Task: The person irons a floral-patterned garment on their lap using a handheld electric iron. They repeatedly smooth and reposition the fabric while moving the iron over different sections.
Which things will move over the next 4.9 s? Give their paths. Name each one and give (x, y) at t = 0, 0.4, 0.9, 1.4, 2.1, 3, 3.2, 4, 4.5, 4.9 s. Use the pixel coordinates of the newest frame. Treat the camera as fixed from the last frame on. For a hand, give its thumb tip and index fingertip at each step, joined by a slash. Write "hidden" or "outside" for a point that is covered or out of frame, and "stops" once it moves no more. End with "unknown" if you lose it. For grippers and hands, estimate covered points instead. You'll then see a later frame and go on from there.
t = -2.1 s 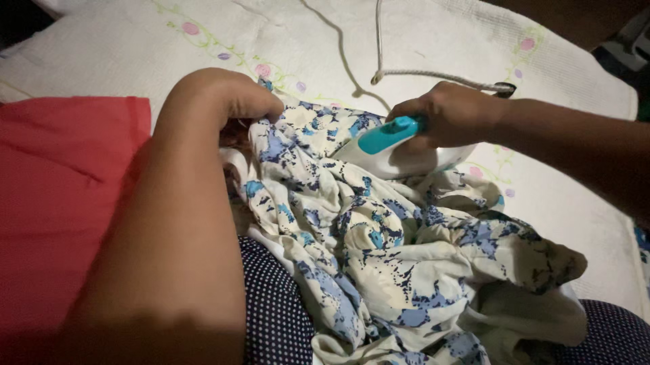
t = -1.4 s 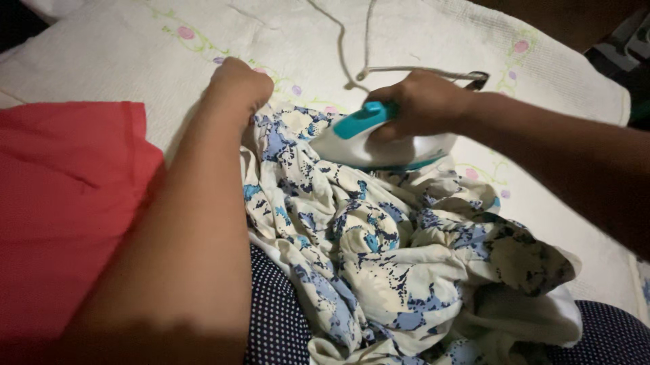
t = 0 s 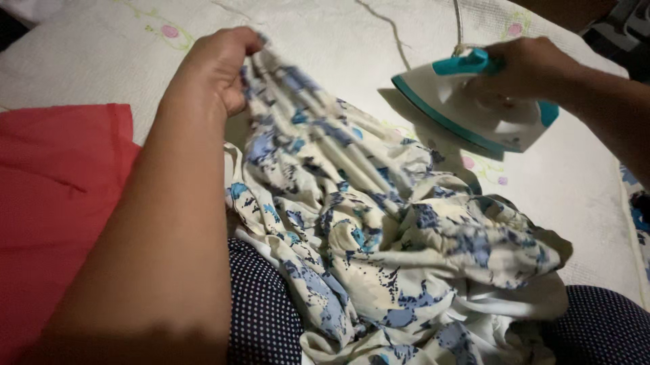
white and teal electric iron: (475, 103) (482, 107) (475, 151) (495, 136) (499, 125) (512, 136) (492, 155) (438, 162) (441, 155) (427, 153)
cream and blue floral garment: (376, 233) (371, 239) (370, 228) (367, 238) (377, 251) (367, 244) (364, 244) (367, 239) (358, 235) (358, 235)
left hand: (261, 39)/(264, 47) (269, 107)/(233, 77) (232, 24)/(230, 17) (239, 48)/(203, 29) (361, 197)/(336, 203) (329, 107)/(307, 65) (305, 132)/(250, 90) (291, 62)/(275, 62) (276, 70)/(247, 50) (248, 81)/(197, 46)
right hand: (475, 94)/(477, 64) (483, 96)/(487, 62) (470, 147)/(464, 127) (489, 132)/(492, 98) (497, 121)/(504, 83) (509, 130)/(517, 96) (483, 146)/(486, 122) (411, 164)/(413, 143) (409, 160)/(415, 137) (403, 159)/(409, 135)

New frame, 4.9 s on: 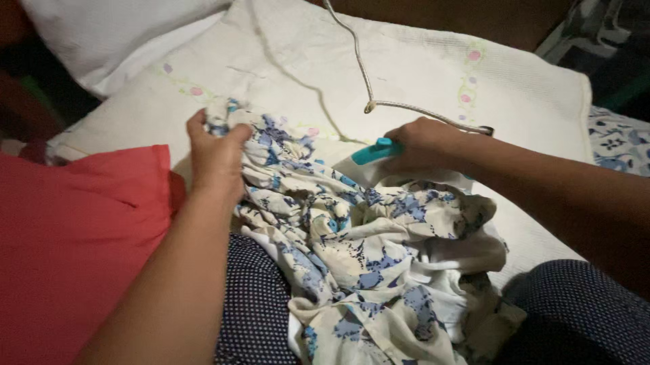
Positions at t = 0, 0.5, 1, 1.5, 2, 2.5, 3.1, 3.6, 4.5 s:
white and teal electric iron: (401, 167) (369, 163) (388, 168) (388, 169) (358, 164) (351, 168) (433, 115) (372, 51) (439, 89)
cream and blue floral garment: (350, 243) (352, 244) (355, 242) (352, 243) (357, 239) (356, 244) (360, 247) (339, 222) (370, 243)
left hand: (248, 128)/(211, 108) (232, 124)/(216, 105) (216, 115)/(207, 77) (228, 120)/(215, 85) (235, 122)/(229, 96) (247, 117)/(238, 103) (261, 120)/(252, 117) (278, 124)/(268, 121) (348, 143)/(330, 121)
right hand: (381, 174)/(386, 155) (350, 166)/(353, 151) (368, 173)/(372, 160) (375, 174)/(384, 157) (344, 165)/(349, 150) (340, 167)/(341, 148) (443, 99)/(449, 89) (395, 63)/(402, 51) (406, 193)/(405, 187)

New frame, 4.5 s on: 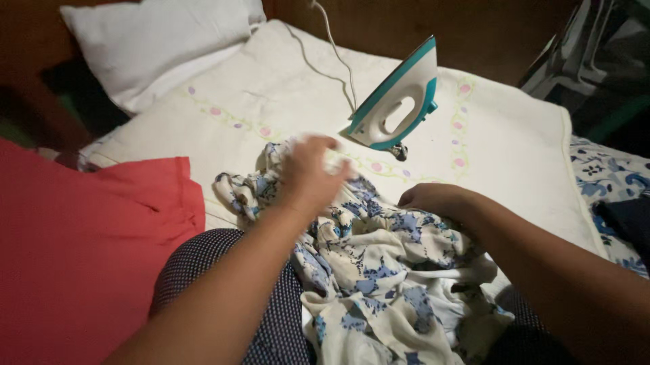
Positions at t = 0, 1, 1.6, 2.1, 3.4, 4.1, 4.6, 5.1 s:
cream and blue floral garment: (371, 259) (443, 258) (400, 264) (426, 284) (418, 269) (430, 273) (388, 230) (379, 252)
left hand: (351, 163)/(336, 145) (496, 212)/(520, 174) (338, 194)/(326, 180) (373, 199)/(357, 186) (367, 148)/(355, 138) (365, 170)/(358, 171) (264, 106)/(267, 110) (285, 152)/(287, 154)
right hand: (404, 214)/(404, 211) (483, 228)/(480, 225) (429, 208)/(418, 195) (471, 227)/(481, 224) (442, 178)/(433, 176) (486, 177)/(476, 171) (426, 106)/(428, 97) (401, 225)/(402, 211)

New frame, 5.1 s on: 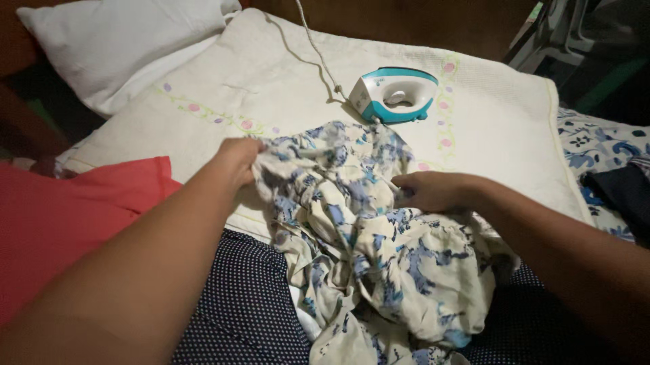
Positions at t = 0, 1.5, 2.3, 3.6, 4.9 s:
white and teal electric iron: (394, 95) (417, 77) (427, 63) (445, 128) (440, 126)
cream and blue floral garment: (371, 238) (382, 235) stops
left hand: (265, 143)/(267, 145) (304, 150)/(283, 160) (285, 143)/(284, 145) (305, 147)/(303, 152) (294, 135)/(287, 128)
right hand: (391, 210)/(391, 194) (436, 76)/(443, 65) (466, 97)/(466, 82) (450, 125)/(447, 114) (443, 122)/(444, 99)

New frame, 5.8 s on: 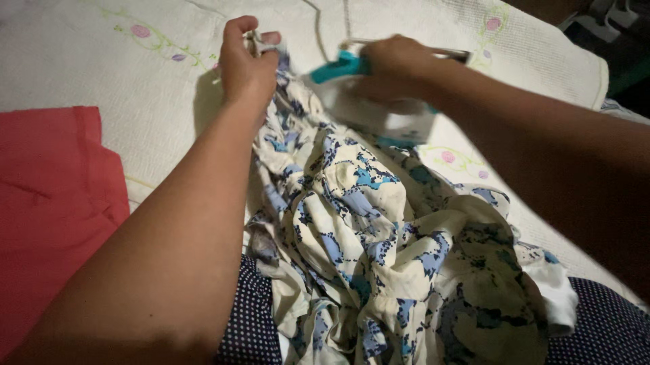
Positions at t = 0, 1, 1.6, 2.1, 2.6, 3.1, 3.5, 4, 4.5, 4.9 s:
white and teal electric iron: (371, 101) (352, 89) (354, 88) (314, 75) (339, 84) (355, 89) (318, 79) (351, 91) (389, 100) (379, 106)
cream and blue floral garment: (386, 228) (375, 225) (372, 215) (371, 216) (369, 218) (371, 218) (370, 218) (376, 225) stops
left hand: (272, 52)/(255, 23) (240, 100)/(199, 78) (198, 29)/(168, 24) (223, 40)/(195, 22) (223, 51)/(199, 34) (192, 57)/(177, 48) (198, 60)/(183, 46) (280, 95)/(248, 91) (267, 62)/(265, 80) (258, 49)/(255, 53)
right hand: (359, 91)/(367, 83) (349, 78)/(361, 71) (346, 74)/(361, 70) (316, 65)/(323, 59) (333, 70)/(342, 62) (350, 75)/(360, 63) (317, 63)/(323, 58) (351, 78)/(356, 65) (384, 95)/(384, 67) (376, 103)/(374, 79)

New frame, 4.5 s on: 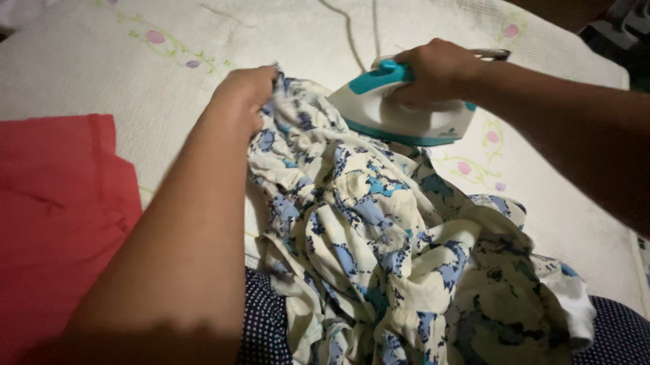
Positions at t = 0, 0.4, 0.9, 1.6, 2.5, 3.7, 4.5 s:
white and teal electric iron: (401, 106) (391, 113) (378, 110) (367, 102) (316, 95) (310, 84) (311, 82)
left hand: (277, 67)/(275, 85) (269, 55)/(266, 59) (245, 58)/(227, 45) (232, 39)/(219, 37) (215, 43)/(210, 23) (217, 69)/(205, 59) (228, 81)/(210, 78)
right hand: (396, 101)/(396, 72) (388, 109)/(386, 85) (372, 112)/(371, 85) (362, 97)/(354, 74) (314, 81)/(318, 76) (306, 62)/(327, 67) (313, 66)/(327, 65)

